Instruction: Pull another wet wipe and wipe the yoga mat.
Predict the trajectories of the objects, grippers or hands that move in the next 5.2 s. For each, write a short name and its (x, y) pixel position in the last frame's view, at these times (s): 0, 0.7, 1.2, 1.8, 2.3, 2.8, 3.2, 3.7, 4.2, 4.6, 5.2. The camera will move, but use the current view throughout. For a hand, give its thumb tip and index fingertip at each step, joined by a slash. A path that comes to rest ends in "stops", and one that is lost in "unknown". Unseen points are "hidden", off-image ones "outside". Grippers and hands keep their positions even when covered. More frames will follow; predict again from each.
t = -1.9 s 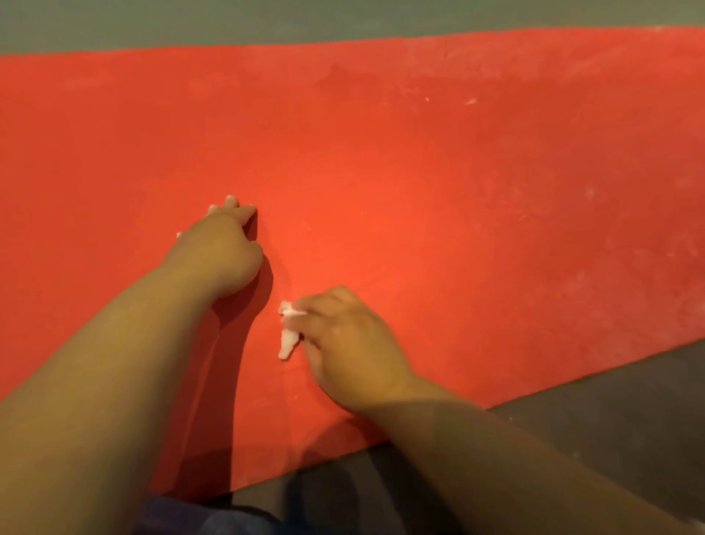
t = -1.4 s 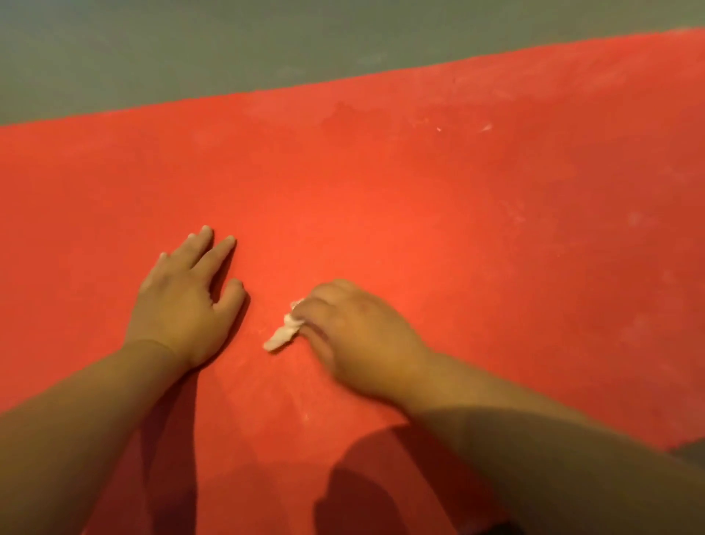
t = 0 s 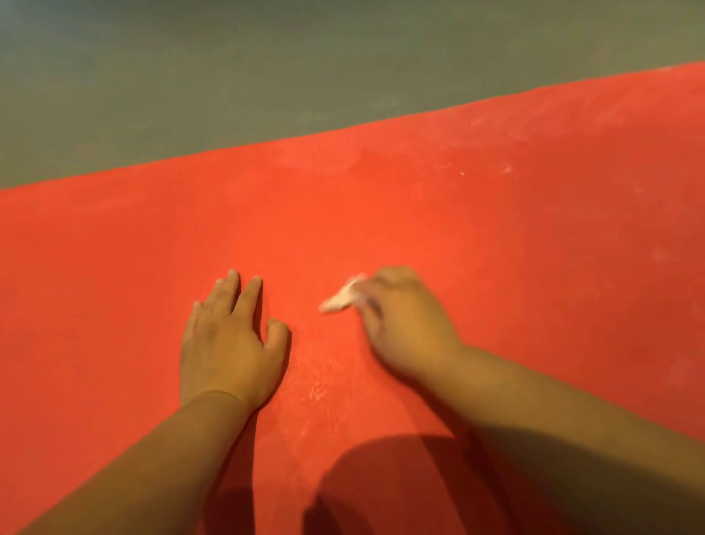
crumpled white wet wipe: (345, 295) (302, 309) (314, 292) (345, 202) (321, 207) (318, 224) (301, 218) (306, 179) (308, 170) (288, 173) (312, 133)
left hand: (273, 321)/(252, 278) (256, 309)/(236, 271) (253, 267)/(235, 250) (276, 246)/(255, 220) (275, 246)/(256, 222) (277, 245)/(258, 220) (276, 237)/(252, 213) (273, 233)/(249, 208) (272, 230)/(249, 208) (271, 225)/(248, 206) (270, 223)/(246, 202)
right hand: (363, 305)/(338, 300) (320, 315)/(310, 309) (341, 283)/(329, 282) (359, 196)/(352, 198) (335, 204)/(331, 213) (332, 227)/(328, 229) (315, 211)/(301, 214) (323, 176)/(311, 177) (315, 167)/(309, 171) (299, 170)/(297, 174) (323, 129)/(318, 134)

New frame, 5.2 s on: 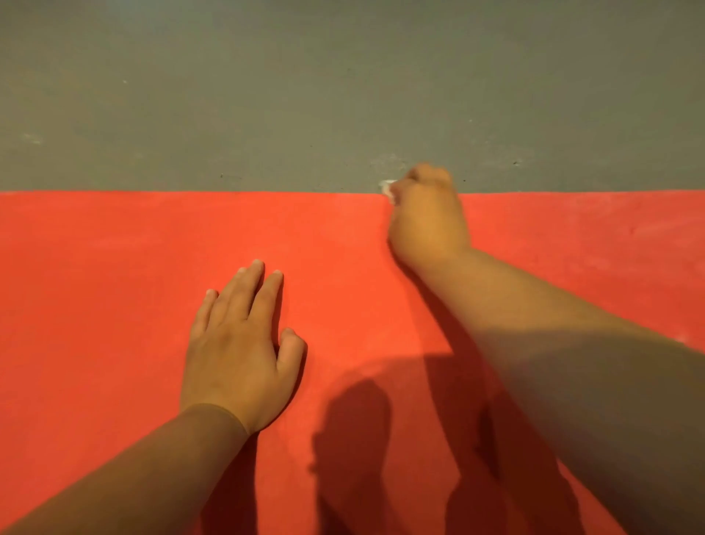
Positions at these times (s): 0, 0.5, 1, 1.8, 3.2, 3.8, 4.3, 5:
crumpled white wet wipe: (389, 190) (448, 194) (425, 198) (649, 351) outside outside outside outside
left hand: (288, 332)/(273, 278) (291, 330)/(274, 276) (290, 325)/(273, 271) outside/(521, 419) outside/(569, 432) outside outside outside
right hand: (405, 191)/(397, 190) (464, 210)/(452, 195) (440, 215)/(426, 203) (670, 370)/(642, 347) outside outside outside outside

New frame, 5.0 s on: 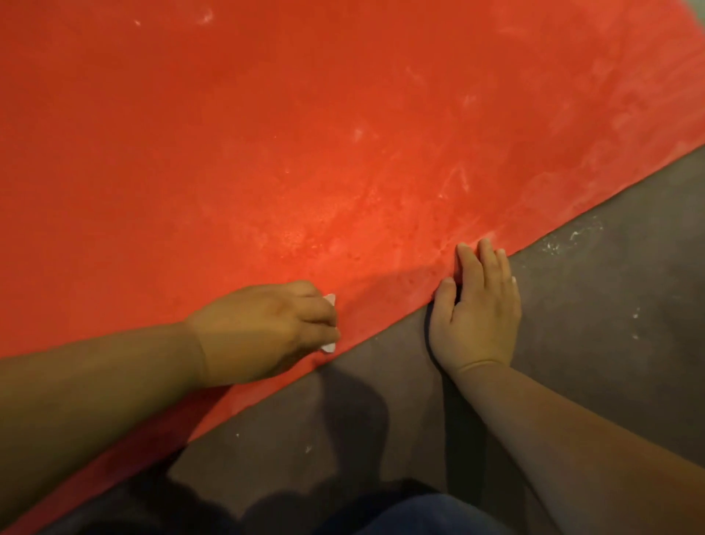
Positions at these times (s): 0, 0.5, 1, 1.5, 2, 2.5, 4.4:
crumpled white wet wipe: (329, 324) (276, 362) (254, 361) (170, 411) (134, 453) (307, 275) (341, 262)
left hand: (329, 338)/(329, 342) (275, 376)/(274, 364) (266, 377)/(265, 364) (180, 422)/(173, 410) (137, 479)/(143, 456) (325, 301)/(323, 259) (344, 289)/(369, 247)
right hand: (449, 280)/(466, 244) (446, 279)/(464, 243) (446, 279)/(464, 242) (445, 285)/(466, 243) (446, 285)/(468, 243) (446, 283)/(468, 242) (403, 189)/(424, 167)

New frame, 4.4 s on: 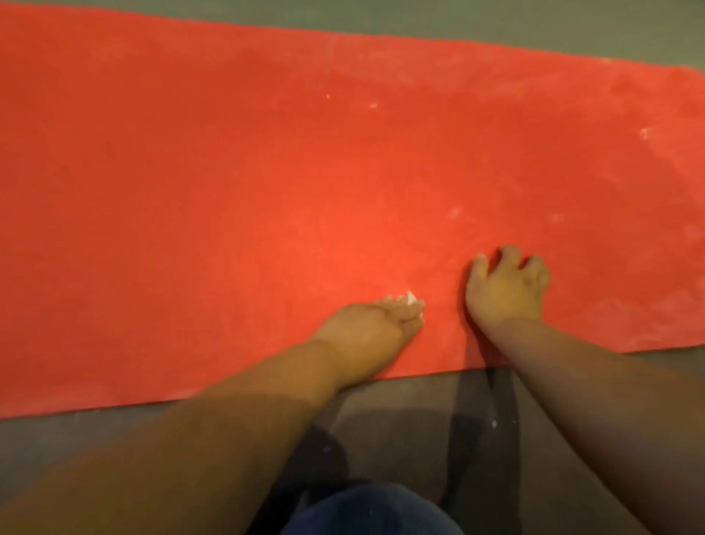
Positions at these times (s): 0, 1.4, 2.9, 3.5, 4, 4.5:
crumpled white wet wipe: (411, 303) (311, 272) (382, 241) (304, 189) (328, 193) (302, 171)
left hand: (406, 326)/(438, 301) (279, 308)/(312, 283) (364, 258)/(389, 243) (283, 206)/(307, 177) (302, 220)/(324, 191) (295, 189)/(304, 177)
right hand: (479, 268)/(502, 257) (468, 256)/(469, 226) (465, 255)/(469, 227) (448, 220)/(466, 200) (449, 228)/(469, 201) (449, 201)/(448, 176)

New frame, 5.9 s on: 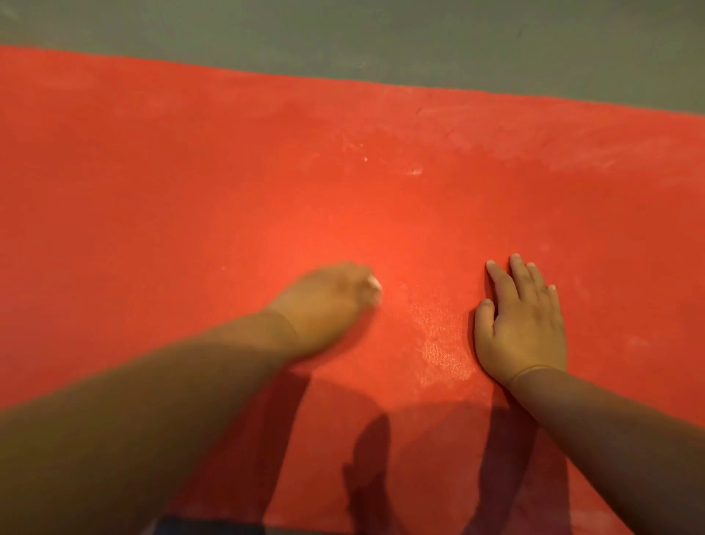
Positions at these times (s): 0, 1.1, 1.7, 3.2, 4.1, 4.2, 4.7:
crumpled white wet wipe: (373, 287) (301, 217) (301, 248) (312, 189) (322, 164) (271, 154) (276, 144)
left hand: (374, 289)/(375, 284) (297, 219)/(301, 214) (294, 270)/(306, 253) (301, 211)/(314, 202) (305, 180)/(316, 171) (265, 180)/(269, 172) (258, 158)/(265, 149)
right hand: (489, 302)/(493, 264) (488, 303)/(492, 261) (487, 298)/(493, 258) (478, 280)/(488, 240) (474, 267)/(484, 227) stops

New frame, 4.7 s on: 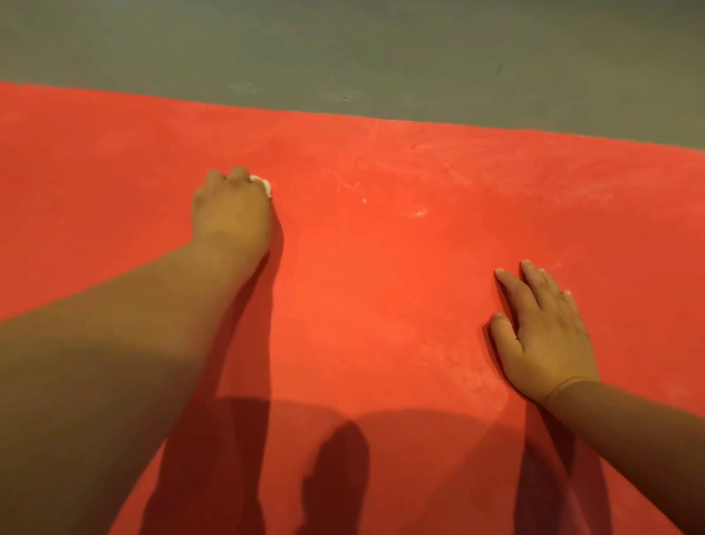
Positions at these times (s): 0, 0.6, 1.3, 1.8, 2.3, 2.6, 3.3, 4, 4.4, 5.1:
crumpled white wet wipe: (262, 186) (422, 235) (310, 218) (303, 182) (320, 190) (330, 158) (358, 162) (392, 123) (413, 121) (325, 141)
left hand: (241, 204)/(249, 192) (383, 246)/(405, 212) (278, 210)/(268, 171) (278, 214)/(269, 175) (260, 187)/(260, 153) (261, 185)/(257, 149) (261, 188)/(257, 154) (261, 188)/(255, 156) (258, 186)/(255, 155) (265, 175)/(256, 153)
right hand: (497, 316)/(498, 272) (505, 313)/(504, 273) (309, 225)/(322, 220) (305, 178)/(319, 186) (320, 197)/(320, 199) (339, 164)/(330, 160) (368, 169)/(356, 166) (397, 126)/(391, 132) (416, 120)/(416, 123) (329, 141)/(332, 152)

